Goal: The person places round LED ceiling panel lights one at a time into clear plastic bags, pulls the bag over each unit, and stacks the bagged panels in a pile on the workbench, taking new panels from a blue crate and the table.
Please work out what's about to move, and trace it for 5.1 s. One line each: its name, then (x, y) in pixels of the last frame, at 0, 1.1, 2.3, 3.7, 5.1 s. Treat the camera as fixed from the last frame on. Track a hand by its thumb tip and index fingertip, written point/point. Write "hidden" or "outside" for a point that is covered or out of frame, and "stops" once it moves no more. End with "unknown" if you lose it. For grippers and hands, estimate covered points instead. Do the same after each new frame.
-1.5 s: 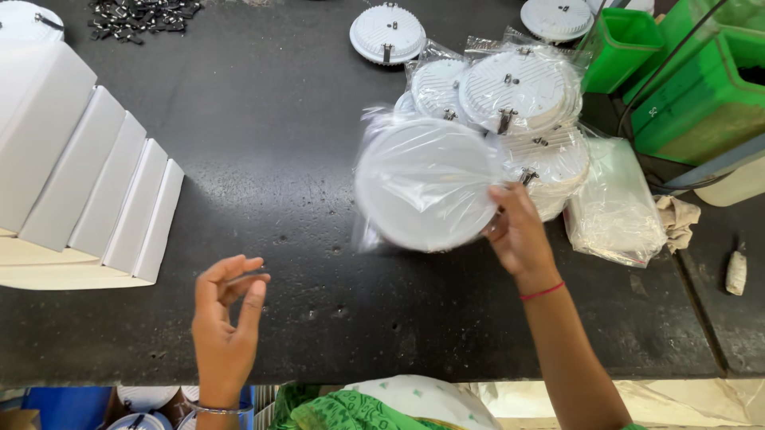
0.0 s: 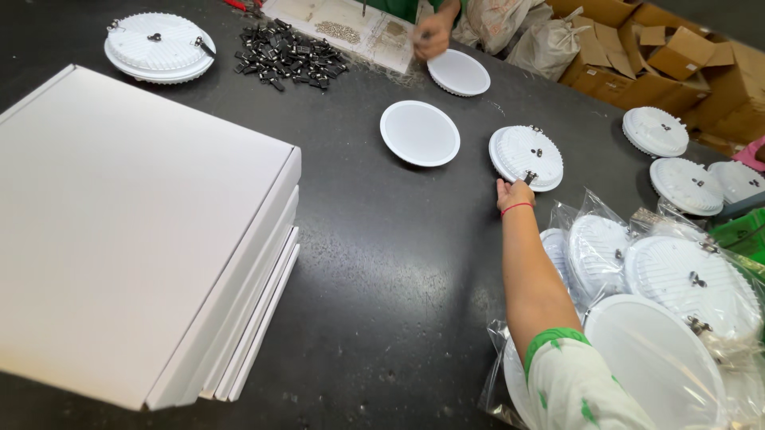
round white LED panel: (527, 155) (402, 424) outside stops
left hand: (325, 421)/(315, 405) outside/(334, 412) outside outside outside
right hand: (518, 173)/(516, 175) outside outside outside outside

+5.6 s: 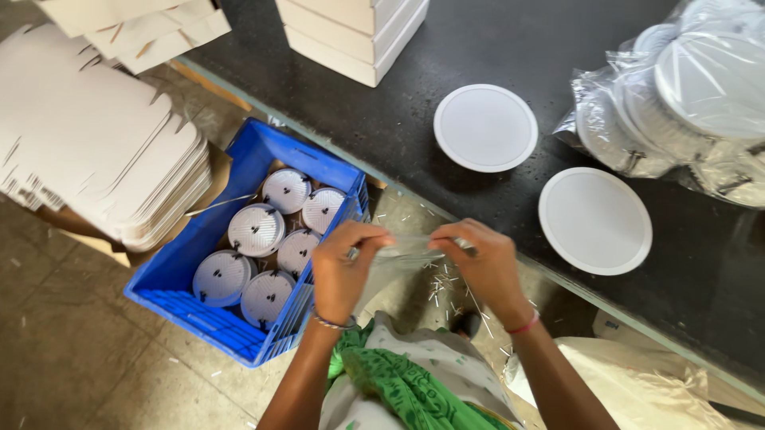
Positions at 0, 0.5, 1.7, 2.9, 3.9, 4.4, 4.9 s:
round white LED panel: (485, 128) (485, 128) (485, 128) (485, 128) (473, 101) (518, 170) (497, 171)
clear plastic bag: (404, 259) (447, 244) (504, 131) outside outside (467, 41) (445, 88)
left hand: (386, 239)/(383, 233) (395, 220)/(395, 223) (499, 83)/(501, 71) outside (457, 71)/(498, 39) (462, 124)/(501, 85) (463, 115)/(473, 114)
right hand: (436, 244)/(436, 235) (497, 213)/(497, 216) (543, 115)/(526, 112) (548, 30)/outside (510, 125)/(508, 114) (591, 160)/(572, 161) (557, 161)/(539, 162)

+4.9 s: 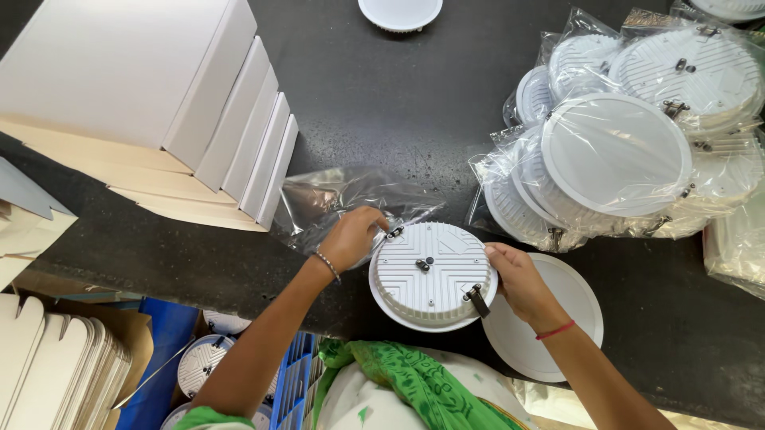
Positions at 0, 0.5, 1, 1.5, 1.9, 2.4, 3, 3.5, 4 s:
round white LED panel: (432, 275) (422, 239) (394, 226) (398, 238) (411, 222) (412, 200) (404, 185) (421, 220) (418, 300)
clear plastic bag: (347, 205) (340, 220) (325, 221) (334, 203) (412, 204) (414, 196) (405, 190) (418, 217) (417, 284)
left hand: (376, 228)/(386, 222) (376, 276)/(391, 234) (398, 270)/(397, 234) (425, 182)/(419, 177) (473, 242)/(467, 222) (383, 255)/(383, 259) (391, 252)/(406, 220) (368, 209)/(373, 204) (403, 255)/(386, 220)
right hand: (487, 249)/(470, 251) (479, 218)/(464, 225) (442, 238)/(434, 225) (449, 250)/(442, 233) (463, 248)/(454, 239) (446, 232)/(446, 215) (436, 215)/(435, 202) (568, 193)/(549, 185) (445, 247)/(427, 243)

